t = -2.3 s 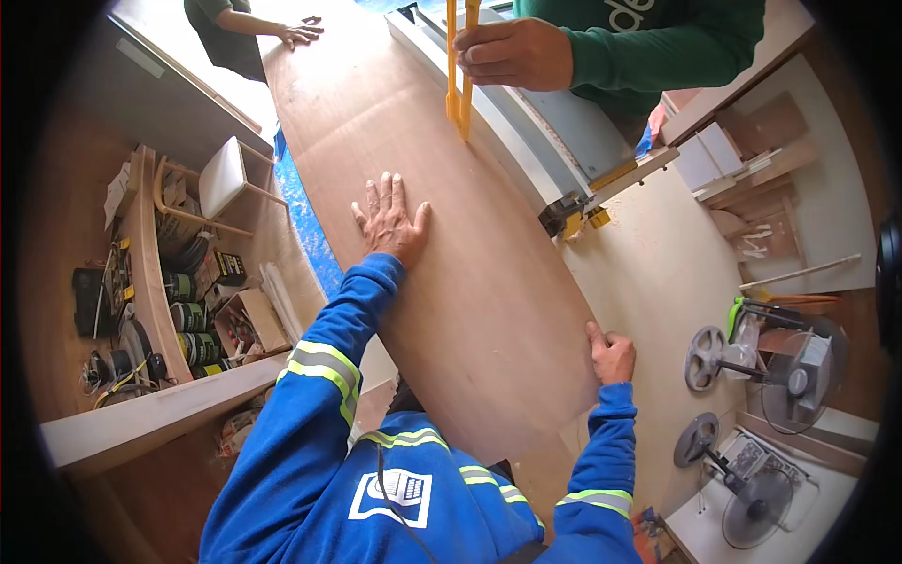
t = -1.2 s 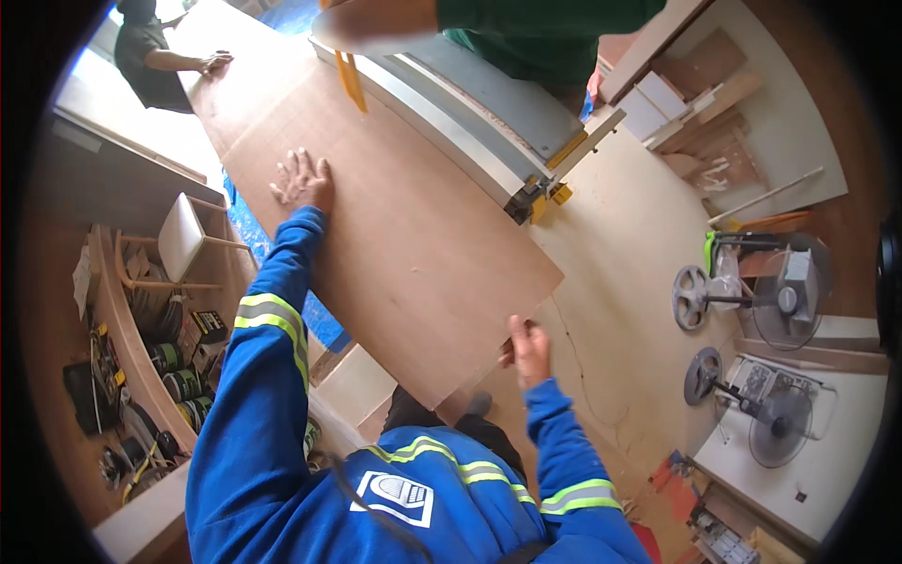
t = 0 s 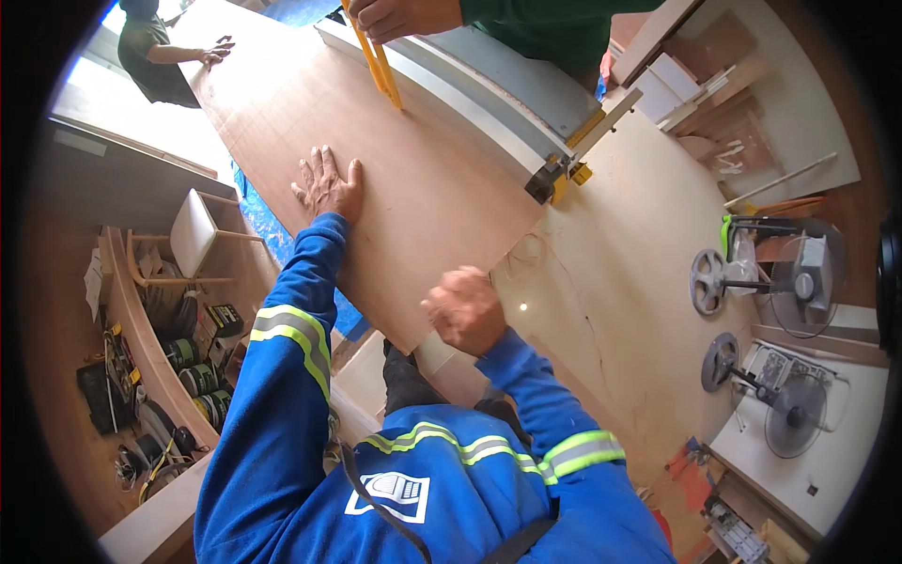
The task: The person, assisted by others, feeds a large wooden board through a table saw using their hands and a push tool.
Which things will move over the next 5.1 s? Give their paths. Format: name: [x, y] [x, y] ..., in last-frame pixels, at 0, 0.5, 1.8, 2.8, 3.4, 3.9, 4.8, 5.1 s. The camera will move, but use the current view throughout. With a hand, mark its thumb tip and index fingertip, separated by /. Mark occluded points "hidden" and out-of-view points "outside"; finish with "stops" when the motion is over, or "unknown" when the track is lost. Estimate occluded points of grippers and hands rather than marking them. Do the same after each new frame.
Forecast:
long brown plywood board: [313, 124] [290, 87] [268, 66] [270, 54] [268, 51] [260, 51] [225, 71] [217, 106]
left hand: [355, 166]/[322, 151] [339, 147]/[310, 134] [324, 123]/[297, 112] unknown
right hand: [426, 299]/[443, 288] [388, 268]/[382, 226] [325, 206]/[321, 166] [305, 180]/[304, 144] [294, 165]/[293, 134] [285, 154]/[284, 126] [276, 155]/[283, 129] [322, 204]/[350, 186]

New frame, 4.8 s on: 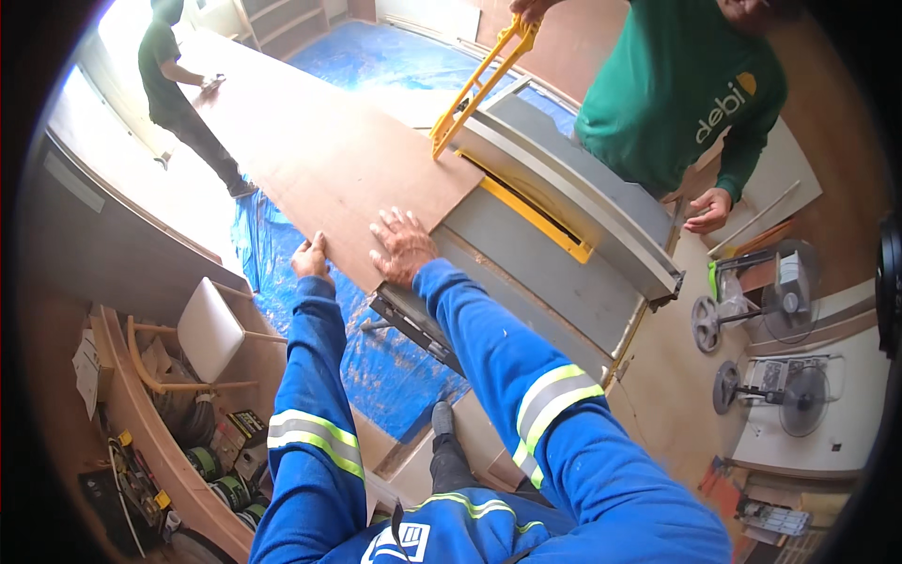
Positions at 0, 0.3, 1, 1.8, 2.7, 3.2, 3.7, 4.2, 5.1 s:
long brown plywood board: [293, 130] [282, 174] [469, 415] [590, 417] [687, 487] [703, 487] [717, 478] stops
left hand: [319, 232]/[318, 234] [296, 313]/[302, 307] [513, 525]/[507, 515] [570, 525]/[564, 502] [661, 530]/[662, 512] [699, 527]/[697, 513] [678, 519]/[676, 504] stops
right hand: [375, 253]/[377, 221] [455, 318]/[480, 298] [633, 465]/[631, 452] [718, 488]/[717, 487] [762, 459]/[767, 450] [742, 451]/[737, 446] [760, 455]/[756, 455] [764, 462]/[761, 461] [768, 470]/[767, 470]

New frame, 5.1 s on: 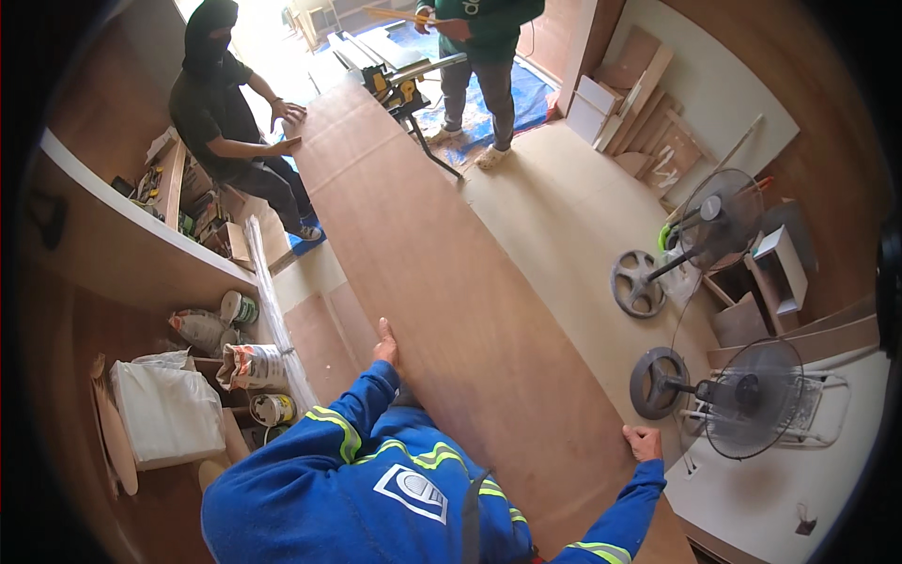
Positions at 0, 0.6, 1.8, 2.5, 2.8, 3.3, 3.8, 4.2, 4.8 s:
long brown plywood board: [476, 338] [477, 337] [484, 329] [457, 299] [450, 292] [442, 273] [441, 258] [443, 260] [457, 300]
left hand: [382, 320]/[404, 332] [392, 317]/[408, 332] [396, 312]/[402, 333] [390, 291]/[392, 309] [389, 282]/[386, 294] [375, 263]/[376, 270] [368, 243]/[368, 253] [370, 242]/[367, 252] [358, 237]/[368, 246]
right hand: [623, 429]/[627, 436] [612, 421]/[619, 428] [611, 401]/[615, 406] [595, 374]/[603, 389] [581, 361]/[591, 379] [570, 344]/[580, 364] [567, 335]/[577, 357] [568, 333]/[578, 356] [562, 330]/[574, 353]

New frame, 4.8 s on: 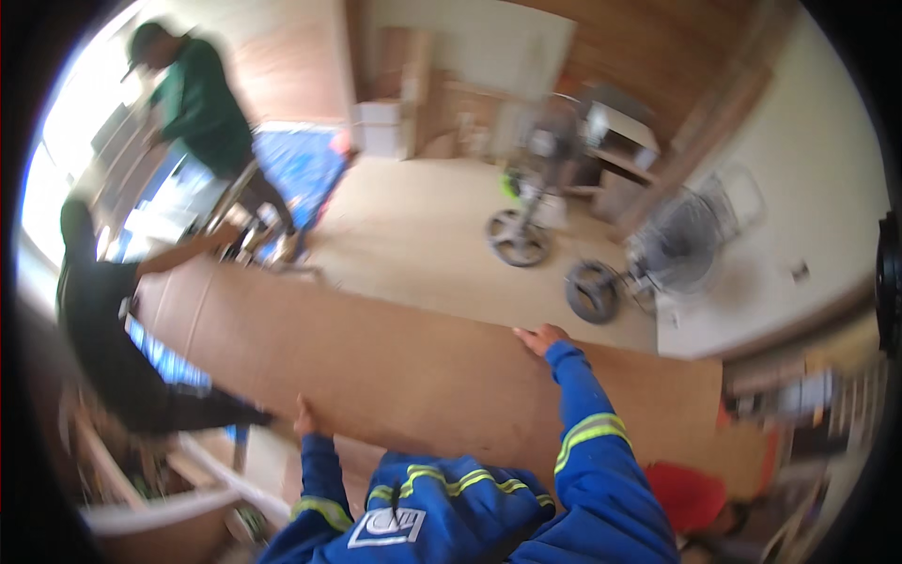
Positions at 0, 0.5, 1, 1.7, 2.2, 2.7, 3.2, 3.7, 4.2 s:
long brown plywood board: [423, 378] [449, 385] [446, 388] [440, 385] [444, 390] [434, 389] [411, 379] [392, 372] [393, 370]

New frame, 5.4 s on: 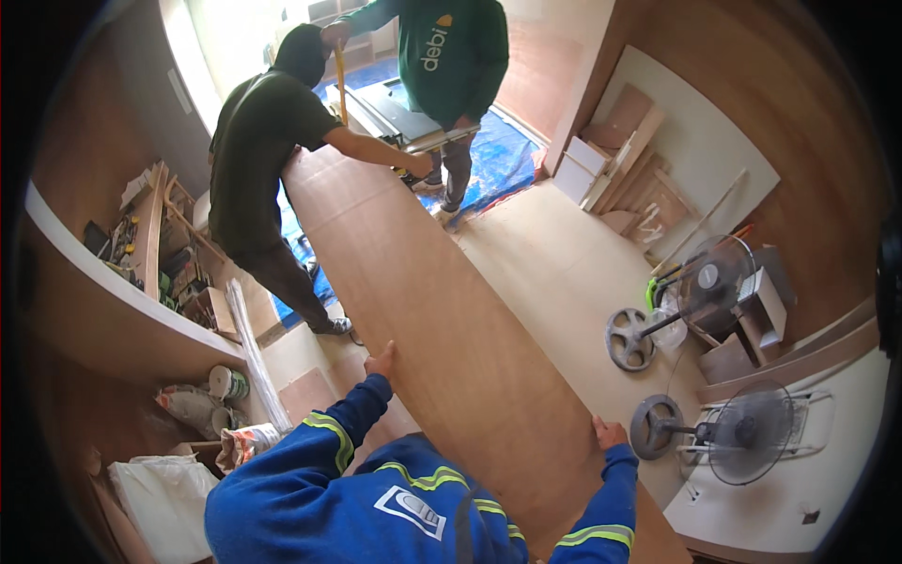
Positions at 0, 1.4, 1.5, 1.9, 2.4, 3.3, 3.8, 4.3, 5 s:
long brown plywood board: [472, 374] [463, 349] [462, 348] [453, 337] [440, 339] [408, 283] [404, 282] [429, 330] [424, 320]
left hand: [391, 342]/[387, 346] [403, 351]/[392, 364] [401, 353]/[389, 368] [400, 351]/[390, 367] [344, 246]/[334, 241] [343, 186]/[328, 177] [345, 185]/[328, 177] unknown
right hand: [594, 417]/[599, 431] [575, 383]/[585, 405] [565, 376]/[576, 399] [551, 365]/[562, 386] [559, 376]/[570, 399] [567, 380]/[578, 406] [565, 383]/[573, 403] [569, 384]/[578, 406] [565, 377]/[573, 397]

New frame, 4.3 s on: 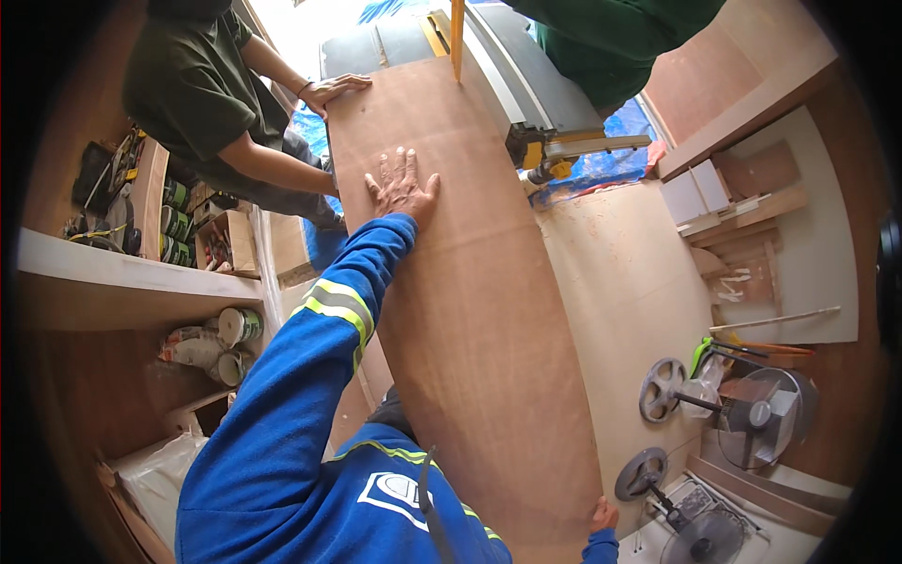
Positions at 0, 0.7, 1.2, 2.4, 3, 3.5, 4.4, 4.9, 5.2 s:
long brown plywood board: [486, 367] [484, 353] [473, 326] [445, 248] [435, 203] [444, 241] [427, 199] [422, 161] [428, 175]
right hand: [602, 497]/[598, 512] [602, 491]/[599, 505] [603, 480]/[598, 495] [589, 430]/[585, 451] [580, 387]/[577, 412] [579, 371]/[577, 399] [562, 300]/[561, 333] [545, 255]/[547, 293] [544, 249]/[550, 286]

